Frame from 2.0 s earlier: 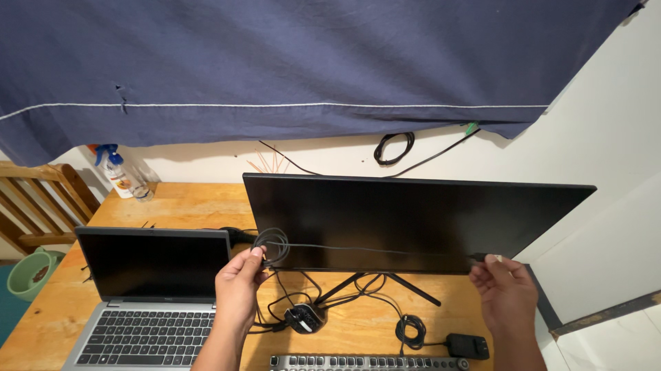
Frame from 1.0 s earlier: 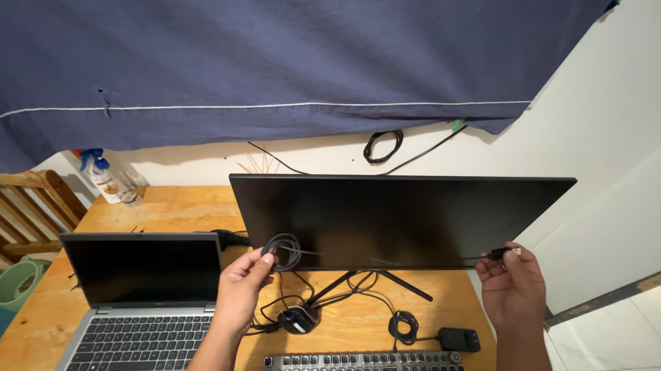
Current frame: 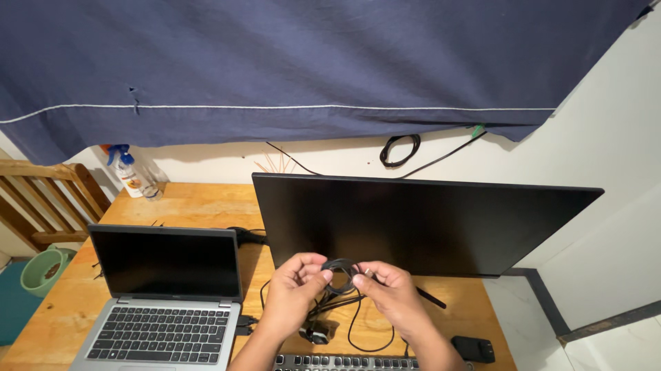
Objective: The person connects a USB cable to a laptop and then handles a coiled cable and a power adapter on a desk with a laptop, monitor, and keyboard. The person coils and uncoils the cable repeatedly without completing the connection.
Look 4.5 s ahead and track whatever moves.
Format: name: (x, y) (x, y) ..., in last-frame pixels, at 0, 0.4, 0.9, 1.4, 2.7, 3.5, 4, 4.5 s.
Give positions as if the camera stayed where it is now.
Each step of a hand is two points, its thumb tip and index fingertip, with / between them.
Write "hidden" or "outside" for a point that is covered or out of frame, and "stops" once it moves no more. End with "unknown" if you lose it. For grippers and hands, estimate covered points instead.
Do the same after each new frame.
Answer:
black coiled USB cable with attached webcam: (340, 276) (345, 279) (348, 282) (345, 276) (354, 283) (357, 295) stops
left hand: (327, 274)/(326, 263) (341, 280)/(339, 263) (341, 275)/(339, 269) (338, 269)/(332, 265) (345, 276)/(339, 268) (351, 284)/(345, 276) stops
right hand: (358, 277)/(351, 269) (356, 280)/(351, 279) (358, 282)/(354, 283) (361, 296)/(366, 288) (360, 289)/(357, 286) (372, 279)/(361, 279) (371, 278)/(367, 282) (370, 270)/(363, 280)

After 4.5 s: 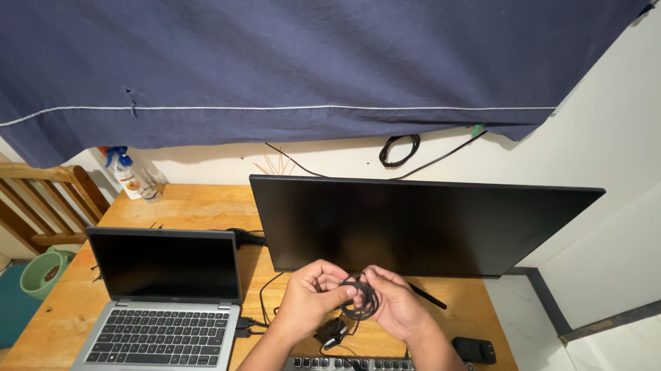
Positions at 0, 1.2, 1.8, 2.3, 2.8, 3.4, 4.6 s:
black coiled USB cable with attached webcam: (358, 299) (355, 294) (356, 297) (357, 296) (355, 290) stops
left hand: (351, 289)/(347, 279) (345, 281)/(341, 273) (349, 285)/(344, 276) (349, 283)/(344, 274) (345, 278)/(340, 272) stops
right hand: (372, 270)/(364, 280) (374, 286)/(361, 283) (387, 262)/(379, 268) (398, 259)/(390, 265) (386, 279)/(367, 278) (371, 290)/(364, 288) (404, 270)/(396, 275)

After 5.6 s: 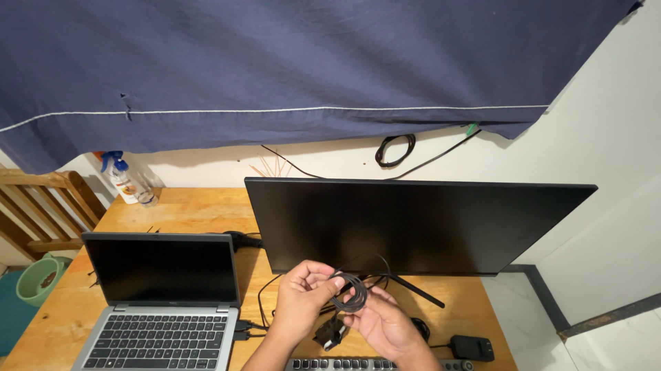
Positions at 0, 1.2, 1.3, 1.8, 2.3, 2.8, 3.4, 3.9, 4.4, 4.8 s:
black coiled USB cable with attached webcam: (348, 293) (344, 289) (344, 289) (346, 290) (349, 295) (348, 294) (335, 284) (309, 271) (294, 259) (286, 259)
left hand: (338, 280)/(333, 274) (333, 276)/(328, 271) (334, 277)/(328, 271) (335, 278)/(329, 272) (338, 283)/(334, 277) (336, 282)/(332, 276) (325, 274)/(320, 268) (299, 263)/(294, 257) (283, 250)/(278, 245) (274, 251)/(269, 246)
right hand: (366, 292)/(356, 290) (410, 270)/(403, 274) (412, 269)/(404, 274) (391, 279)/(372, 285) (368, 288)/(359, 284) (376, 282)/(374, 278) (434, 278)/(428, 265) (496, 285)/(482, 278) (517, 302)/(511, 292) (538, 283)/(546, 273)

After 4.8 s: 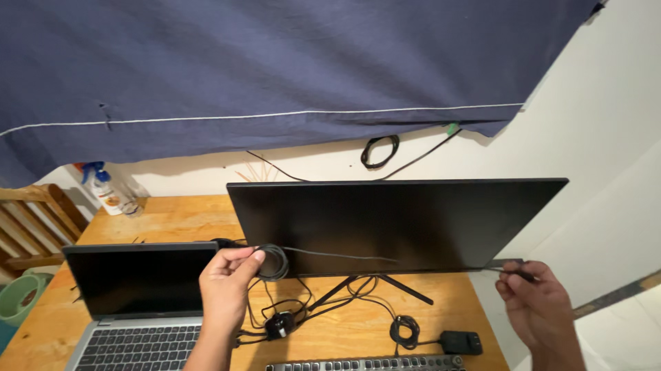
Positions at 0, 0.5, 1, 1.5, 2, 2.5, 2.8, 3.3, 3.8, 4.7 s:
black coiled USB cable with attached webcam: (271, 263) (264, 265) (259, 269) (268, 267) (268, 266) (271, 267) (275, 266) (279, 268) (292, 272) (389, 281)
left hand: (258, 256)/(253, 251) (252, 257)/(246, 253) (247, 262)/(242, 255) (256, 259)/(251, 252) (256, 258)/(253, 253) (260, 258)/(255, 252) (261, 259)/(256, 252) (267, 259)/(262, 254) (281, 261)/(274, 256) (377, 264)/(373, 258)
right hand: (518, 278)/(524, 268) (515, 260)/(507, 257) (513, 259)/(502, 255) (522, 258)/(511, 255) (522, 259)/(511, 257) (524, 261)/(512, 259) (520, 264)/(508, 261) (527, 268)/(515, 265) (535, 281)/(523, 277) (363, 350)/(369, 309)

